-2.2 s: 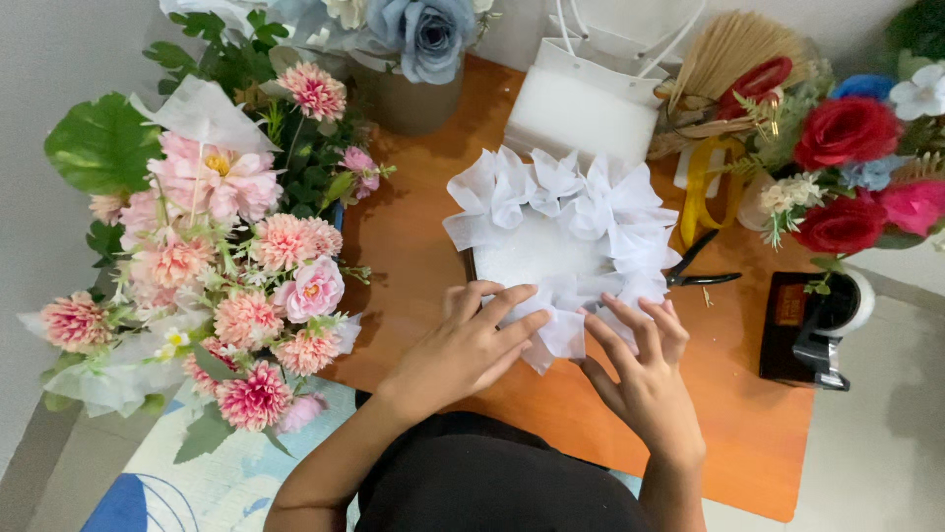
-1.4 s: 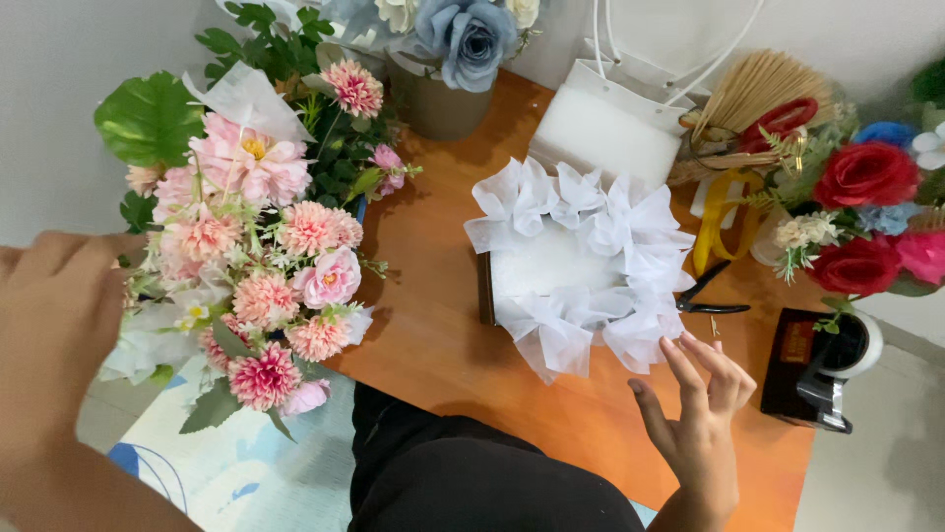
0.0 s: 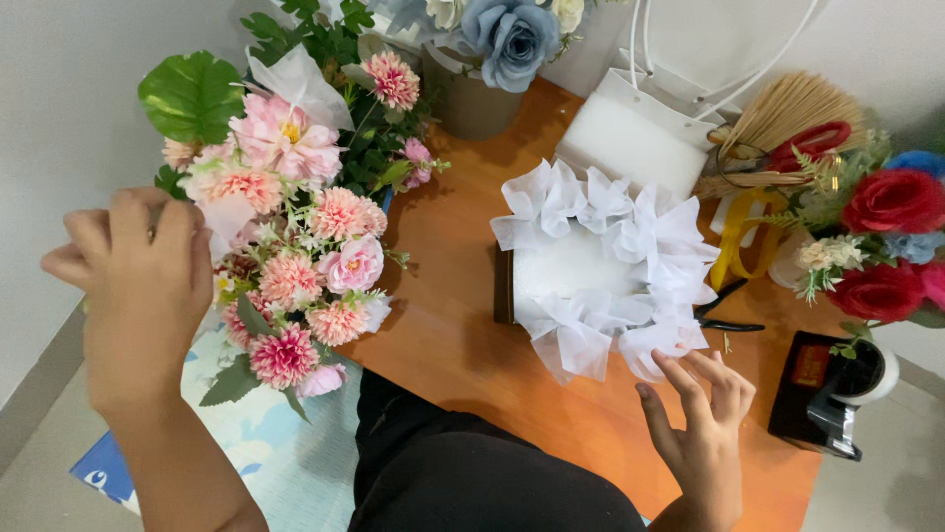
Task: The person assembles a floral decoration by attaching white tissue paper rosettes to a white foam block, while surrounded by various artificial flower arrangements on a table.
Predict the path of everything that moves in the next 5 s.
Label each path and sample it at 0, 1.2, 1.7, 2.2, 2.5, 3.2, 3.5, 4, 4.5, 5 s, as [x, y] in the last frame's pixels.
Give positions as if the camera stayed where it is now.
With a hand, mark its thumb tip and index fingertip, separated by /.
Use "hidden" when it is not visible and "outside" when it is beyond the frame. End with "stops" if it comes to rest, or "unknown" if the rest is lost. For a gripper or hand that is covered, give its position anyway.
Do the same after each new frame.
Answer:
white tissue rosette on a skewer: [222, 222] [612, 426] [682, 433] [678, 379] [675, 354] [664, 400] [637, 426] [586, 446] [572, 452] [579, 455]
left hand: [186, 237]/[182, 236] [596, 438]/[625, 453] [641, 442]/[668, 427] [634, 378]/[689, 378] [623, 356]/[669, 345] [628, 365]/[663, 381] [612, 412]/[633, 409] [560, 427]/[582, 429] [531, 347]/[554, 300] [519, 335]/[555, 296]
right hand: [646, 383]/[657, 357] [574, 439]/[573, 430] [688, 423]/[672, 406] [669, 384]/[676, 383] [673, 364]/[681, 373] [639, 381]/[648, 376] [612, 423]/[619, 408] [574, 436]/[577, 424] [569, 440]/[572, 433] [578, 445]/[583, 435]

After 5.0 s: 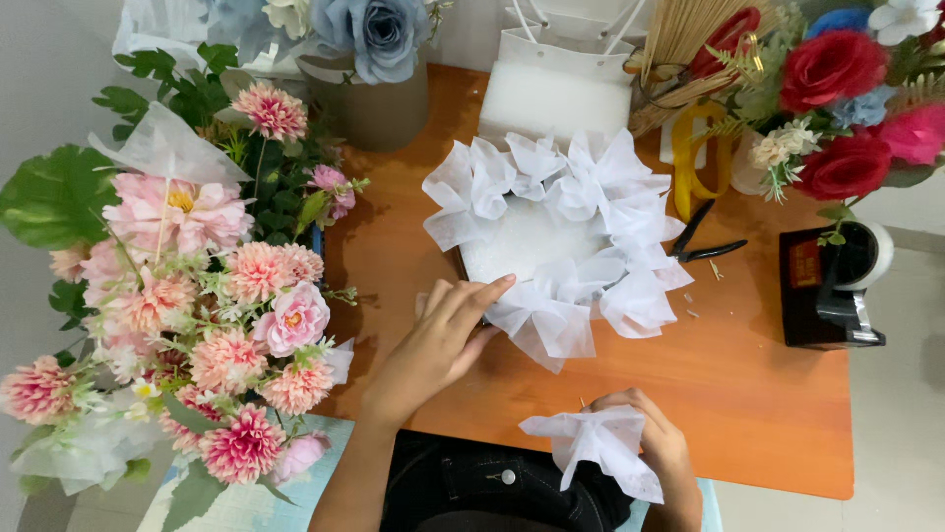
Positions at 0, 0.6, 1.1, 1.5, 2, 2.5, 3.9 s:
white foam block edged with tissue rosettes: [530, 241] [537, 255] [536, 263] [537, 261] [534, 260] [534, 260] [497, 251]
white tissue rosette on a skewer: [596, 443] [592, 452] [612, 486] [599, 465] [579, 427] [574, 427] [591, 412]
left hand: [490, 337]/[511, 282] [513, 350]/[544, 301] [515, 356]/[576, 324] [493, 354]/[568, 316] [488, 346]/[558, 311] [512, 351]/[560, 317] [501, 334]/[528, 328]
right hand: [592, 433]/[593, 420] [588, 452]/[588, 420] [590, 469]/[607, 461] [621, 459]/[611, 435] [599, 414]/[597, 398] [596, 416]/[594, 394] [610, 399]/[613, 394]

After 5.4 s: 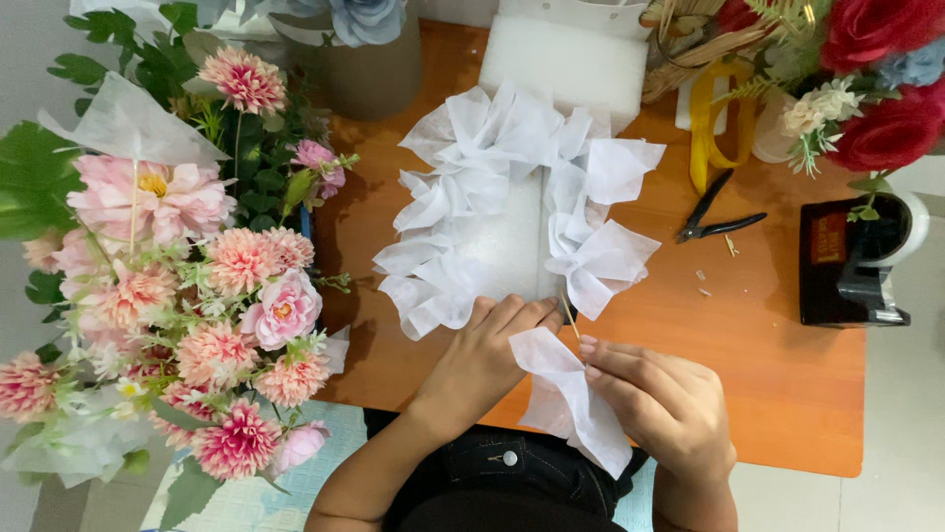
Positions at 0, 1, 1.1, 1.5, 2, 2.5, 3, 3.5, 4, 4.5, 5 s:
white tissue rosette on a skewer: [570, 395] [571, 340] [574, 336] [567, 335] [580, 327] [568, 339] [576, 319] [594, 312] [583, 317] [574, 314] [566, 325]
left hand: [545, 339]/[561, 318] [515, 351]/[530, 344] [512, 351]/[519, 351] [500, 357]/[520, 347] [506, 375]/[551, 352] [499, 342]/[526, 323] [501, 345]/[525, 326] [548, 351]/[575, 306] [540, 374]/[566, 349] [533, 379]/[555, 350] [521, 386]/[572, 353]
right hand: [606, 380]/[592, 372] [574, 321]/[572, 313] [576, 314]/[584, 317] [582, 327]/[576, 312] [585, 341]/[587, 308] [575, 311]/[573, 303] [598, 305]/[584, 293] [611, 343]/[632, 297] [612, 313]/[617, 309] [606, 322]/[606, 313] [597, 334]/[613, 315]

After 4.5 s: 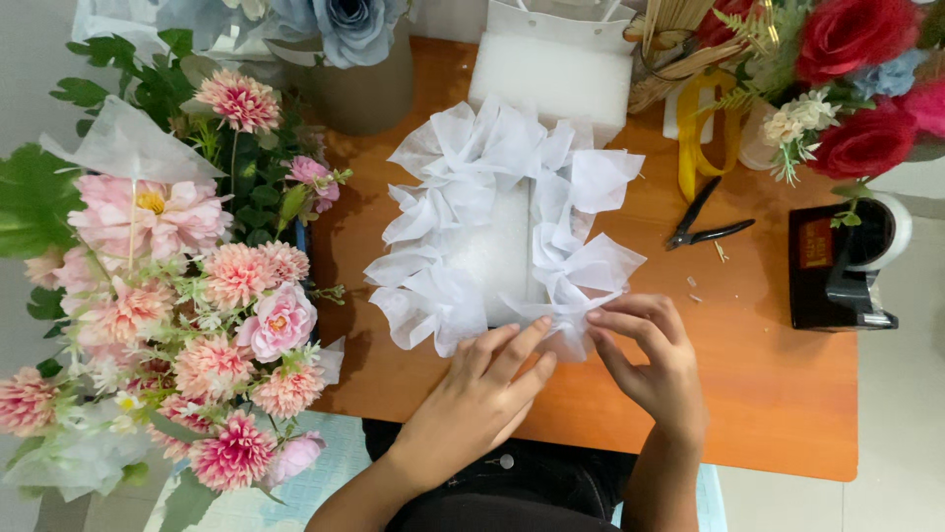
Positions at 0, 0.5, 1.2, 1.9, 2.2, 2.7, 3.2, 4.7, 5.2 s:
white tissue rosette on a skewer: hidden hidden hidden [82, 459] [82, 459] outside outside [664, 487] [552, 430]
left hand: [525, 386]/[546, 357] [513, 394]/[562, 360] [436, 451]/[469, 414] [107, 464]/outside [56, 467]/[2, 429] outside [173, 487]/[169, 454] [520, 409]/[547, 371] [517, 418]/[540, 371]
right hand: [596, 330]/[595, 321] [588, 341]/[602, 322] [635, 357]/[633, 339] [628, 361]/[626, 336] [619, 362]/[616, 338] [616, 365]/[614, 340] [615, 386]/[609, 364] [631, 472]/[631, 445] [567, 395]/[551, 373]

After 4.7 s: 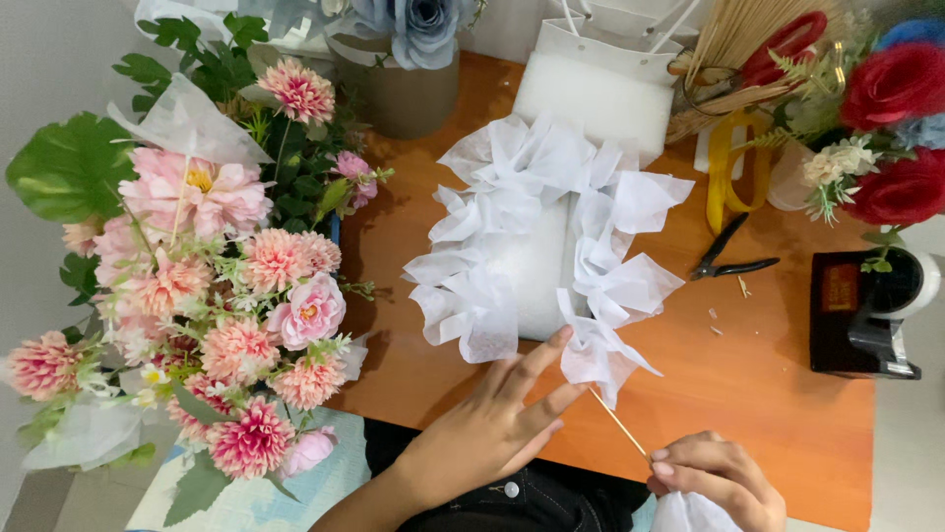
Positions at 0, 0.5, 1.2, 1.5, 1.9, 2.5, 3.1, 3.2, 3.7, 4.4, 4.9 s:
white tissue rosette on a skewer: [694, 516] [583, 446] [583, 450] [581, 446] [580, 442] [564, 442] [547, 411] [544, 402] [536, 390] [546, 385] [541, 374]
left hand: [548, 423]/[584, 386] [550, 430]/[582, 384] [523, 388]/[567, 336] [513, 363]/[579, 323] [513, 360]/[564, 321] [497, 374]/[542, 323] [499, 372]/[523, 346] [499, 374]/[524, 347] [502, 410]/[532, 396] [484, 358]/[513, 331] [487, 344]/[514, 330]
right hand: [665, 496]/[666, 469] [606, 411]/[590, 388] [605, 408]/[587, 391] [605, 404]/[590, 387] [607, 411]/[589, 388] [589, 402]/[574, 386] [567, 357]/[557, 361] [563, 351]/[556, 360] [575, 366]/[557, 358] [590, 358]/[563, 362] [575, 348]/[552, 349]

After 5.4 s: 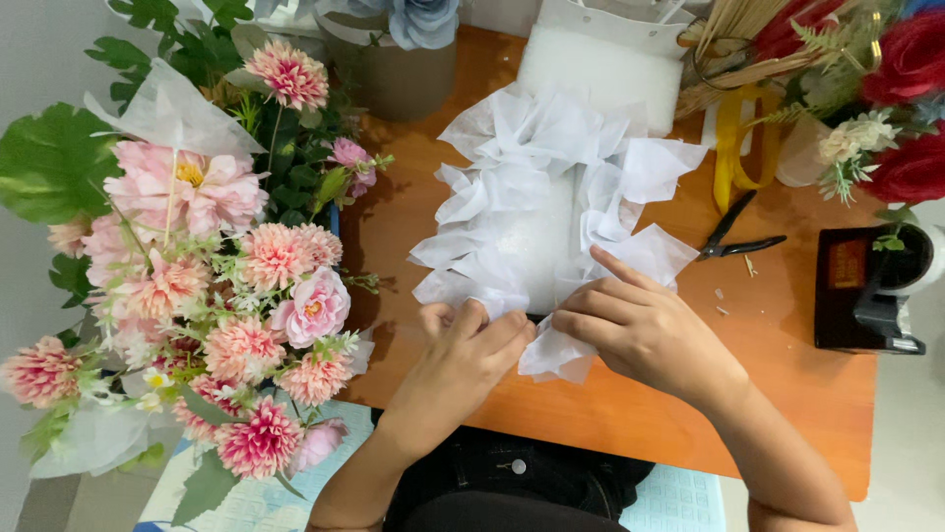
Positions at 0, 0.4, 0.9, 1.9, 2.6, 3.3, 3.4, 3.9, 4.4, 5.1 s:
white tissue rosette on a skewer: [555, 352] [557, 340] [559, 320] [572, 318] [574, 326] [569, 334] stops
white tissue rosette on a skewer: [89, 440] [89, 440] [89, 440] [89, 440] [89, 440] [89, 440] [89, 440] [89, 440] [76, 445] [574, 485]
left hand: [501, 339]/[525, 330] [494, 349]/[509, 354] [496, 363]/[536, 340] [487, 328]/[526, 301] [501, 351]/[553, 353] [501, 392]/[521, 374] [468, 418]/[491, 390] [92, 457]/[56, 412] [19, 442]/[40, 412] outside
right hand: [586, 316]/[554, 318] [578, 302]/[554, 312] [607, 329]/[593, 318] [638, 319]/[641, 308] [634, 325]/[634, 330] [617, 358]/[587, 349] [622, 370]/[596, 364] [691, 389]/[689, 374] [694, 397]/[689, 384] [598, 458]/[601, 422]

